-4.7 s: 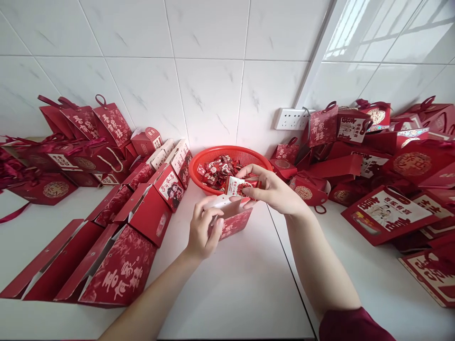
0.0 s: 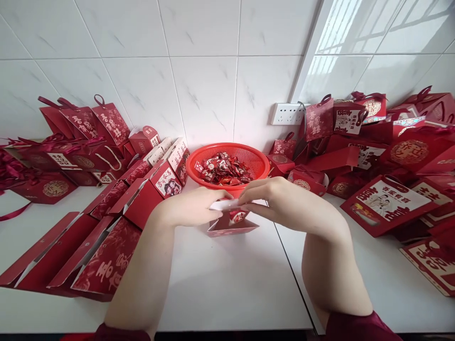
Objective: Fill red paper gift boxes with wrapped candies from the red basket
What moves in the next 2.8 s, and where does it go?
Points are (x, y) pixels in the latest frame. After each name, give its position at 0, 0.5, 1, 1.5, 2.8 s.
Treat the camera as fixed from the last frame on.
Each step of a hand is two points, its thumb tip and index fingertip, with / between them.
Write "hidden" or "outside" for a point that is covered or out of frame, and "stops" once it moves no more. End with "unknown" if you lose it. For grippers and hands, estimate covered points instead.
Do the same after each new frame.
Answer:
red floral paper gift box: (232, 219) (211, 235) (201, 219) (203, 213) (212, 221)
left hand: (222, 212)/(229, 211) (210, 212)/(214, 216) (204, 202)/(222, 202) (205, 200)/(223, 200) (218, 159)/(217, 151)
right hand: (245, 206)/(240, 212) (234, 178)/(232, 183) (224, 171)/(224, 170) (221, 159)/(212, 150) (220, 162)/(219, 152)

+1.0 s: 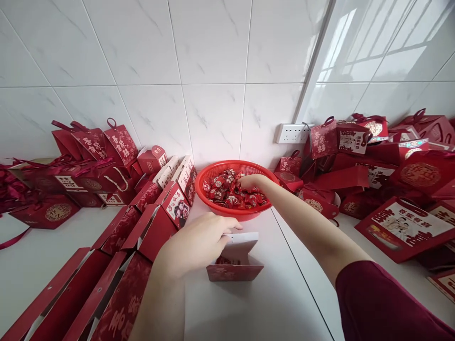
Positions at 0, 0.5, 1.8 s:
red floral paper gift box: (235, 260) (235, 252) (246, 261)
left hand: (228, 234)/(246, 232) (230, 231)/(246, 229) (249, 193)/(243, 181)
right hand: (235, 190)/(235, 188) (232, 178)/(222, 168) (251, 196)/(246, 183)

